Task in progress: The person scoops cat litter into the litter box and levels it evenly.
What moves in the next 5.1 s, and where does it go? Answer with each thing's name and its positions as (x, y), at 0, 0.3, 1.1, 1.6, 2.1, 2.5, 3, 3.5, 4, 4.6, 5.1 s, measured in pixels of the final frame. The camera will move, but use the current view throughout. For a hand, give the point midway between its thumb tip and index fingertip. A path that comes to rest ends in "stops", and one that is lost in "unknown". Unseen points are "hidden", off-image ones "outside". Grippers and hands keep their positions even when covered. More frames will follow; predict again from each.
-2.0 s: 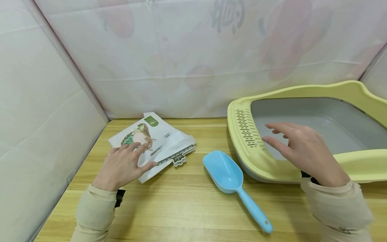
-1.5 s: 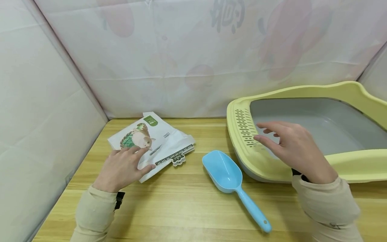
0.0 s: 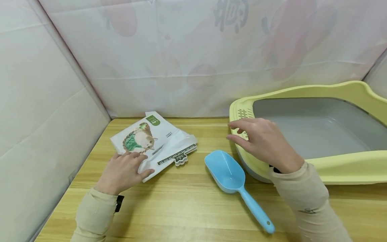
left hand: (154, 165) (155, 165) (157, 168) (154, 169) (153, 171) (154, 171) (152, 172) (153, 173) stops
right hand: (234, 135) (231, 134) (220, 136) (212, 138) (207, 139) (203, 139) (199, 139) (195, 140) (192, 142) (191, 149) (188, 150)

